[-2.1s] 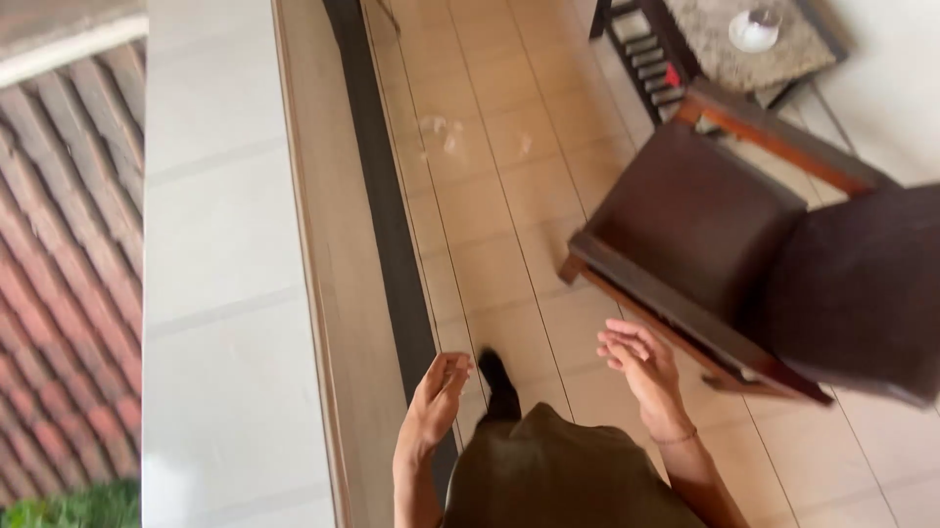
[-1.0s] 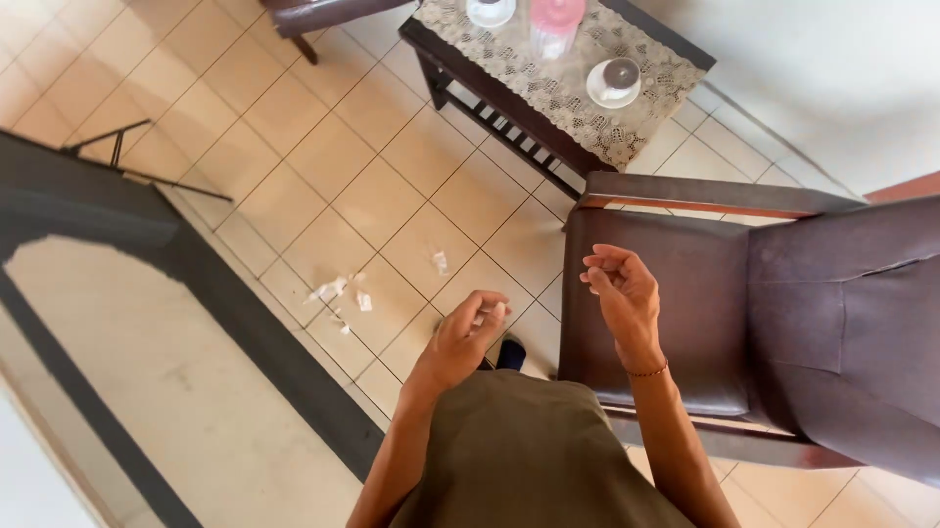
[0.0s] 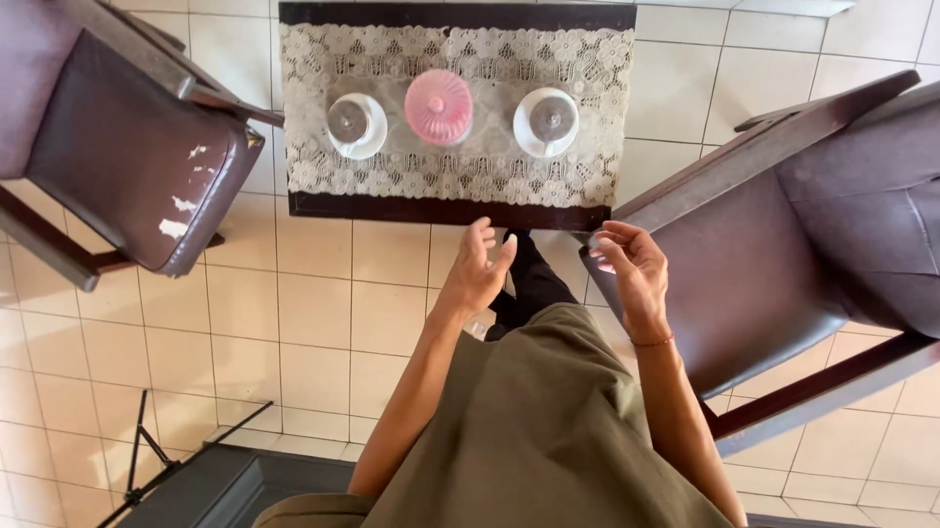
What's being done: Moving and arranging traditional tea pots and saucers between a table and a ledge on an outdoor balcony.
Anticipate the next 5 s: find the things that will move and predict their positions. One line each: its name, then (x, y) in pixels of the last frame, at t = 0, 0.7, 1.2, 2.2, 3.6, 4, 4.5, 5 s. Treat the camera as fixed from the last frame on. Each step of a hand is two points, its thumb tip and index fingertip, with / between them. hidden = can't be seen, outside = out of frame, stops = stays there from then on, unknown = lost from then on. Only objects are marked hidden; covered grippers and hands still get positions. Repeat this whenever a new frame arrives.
white cup with metal lid and saucer: (548, 122) (548, 122) (551, 113) (549, 113) (570, 111) (583, 102) (580, 151) (611, 288)
left hand: (512, 238)/(486, 220) (532, 106)/(520, 105) (543, 95)/(536, 95) (544, 99)/(532, 94) (570, 86)/(541, 89) (584, 69)/(545, 73) (578, 125)/(542, 101) (628, 285)/(612, 236)
right hand: (604, 241)/(606, 225) (581, 102)/(587, 96) (568, 99)/(574, 91) (566, 102)/(572, 92) (597, 89)/(606, 98) (623, 74)/(631, 86) (634, 148)/(631, 161) (658, 338)/(642, 325)

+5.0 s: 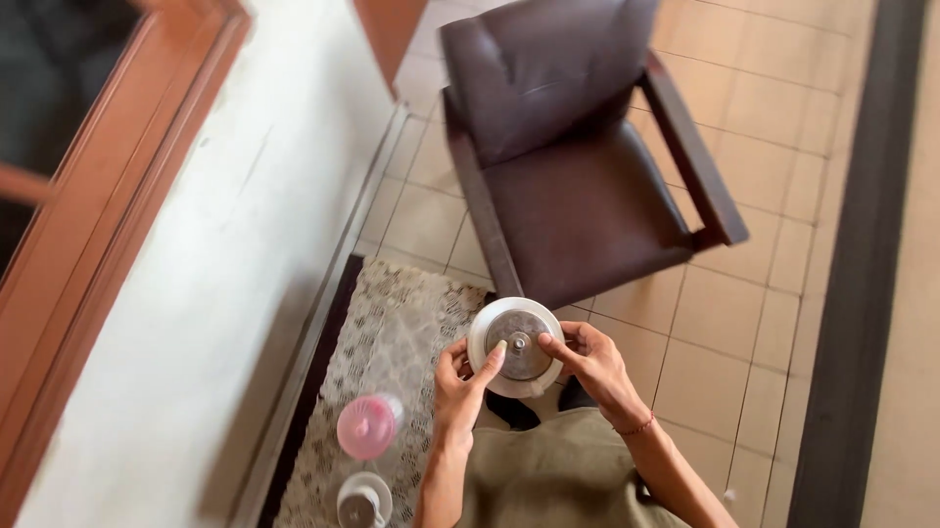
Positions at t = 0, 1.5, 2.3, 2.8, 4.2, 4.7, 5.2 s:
white cup with metal lid and saucer: (517, 346) outside outside outside outside outside outside
left hand: (500, 349)/(473, 340) outside outside outside outside outside outside
right hand: (545, 336)/(548, 331) outside outside outside outside outside outside

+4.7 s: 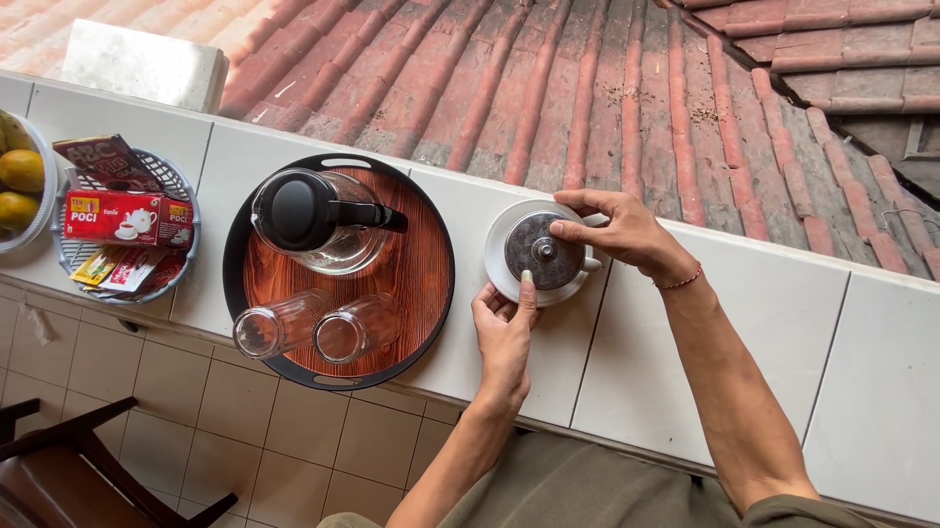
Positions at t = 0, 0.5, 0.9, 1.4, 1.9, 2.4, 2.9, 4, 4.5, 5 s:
left hand: (529, 283)/(505, 281) (528, 289)/(515, 276) (539, 309)/(515, 287) (594, 366)/(548, 333) (722, 472)/(728, 450) outside outside outside outside outside
right hand: (556, 231)/(556, 203) (568, 223)/(571, 192) (614, 247)/(609, 216) (652, 307)/(644, 281) outside/(895, 487) outside outside outside outside outside

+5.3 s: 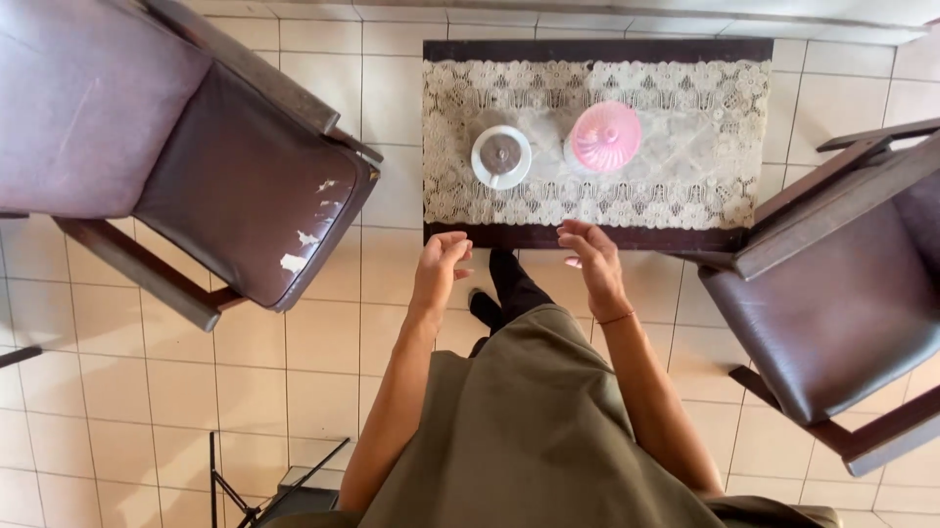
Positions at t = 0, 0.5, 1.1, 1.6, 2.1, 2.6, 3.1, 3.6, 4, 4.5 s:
white cup with metal lid and saucer: (501, 155) (501, 155) (502, 151) (506, 147) (525, 154) (578, 245) (709, 422) outside outside outside
left hand: (461, 244)/(465, 239) (486, 165)/(479, 169) (492, 151)/(471, 141) (496, 144)/(482, 133) (512, 141)/(493, 128) (572, 224)/(550, 197) (724, 409)/(702, 362) outside outside outside
right hand: (568, 237)/(564, 224) (524, 166)/(534, 159) (509, 147)/(535, 144) (513, 148)/(533, 144) (540, 153)/(567, 154) (606, 255)/(621, 254) (736, 458)/(725, 440) outside outside outside

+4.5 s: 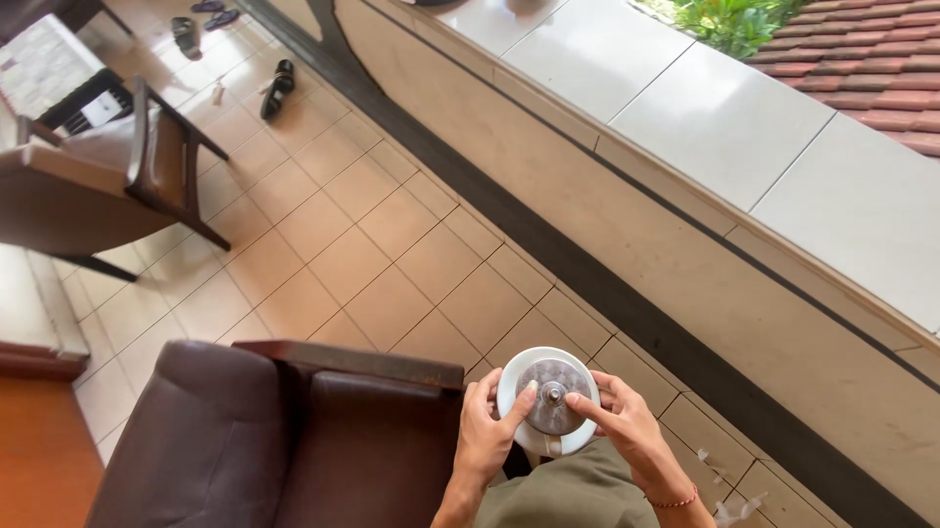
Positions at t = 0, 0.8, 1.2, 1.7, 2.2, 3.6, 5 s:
white cup with metal lid and saucer: (549, 400) (550, 106) (515, 45) outside outside outside outside
left hand: (533, 390)/(504, 370) (534, 119)/(516, 135) (503, 55)/(491, 74) outside/(458, 22) outside/(459, 11) outside/(462, 8) (351, 56)/(353, 95)
right hand: (574, 395)/(582, 375) (563, 111)/(573, 119) (532, 54)/(545, 66) outside outside outside outside

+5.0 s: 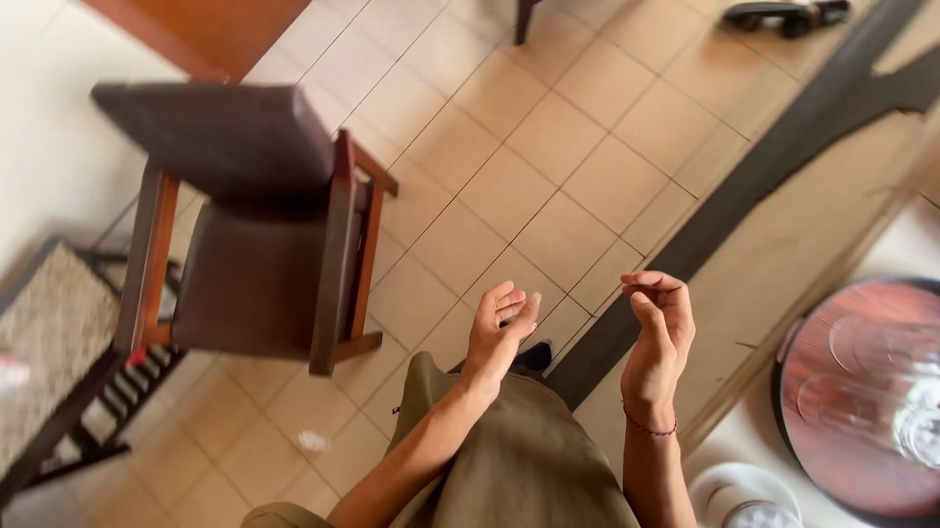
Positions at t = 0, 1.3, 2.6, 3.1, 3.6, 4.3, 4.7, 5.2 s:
clear jar with pink lid: (9, 373) (9, 373) (9, 373) (9, 373) (9, 373) (9, 371) outside outside
left hand: (534, 297)/(512, 282) outside outside outside outside outside outside outside
right hand: (640, 298)/(640, 281) (73, 526)/(76, 501) outside outside outside outside outside outside

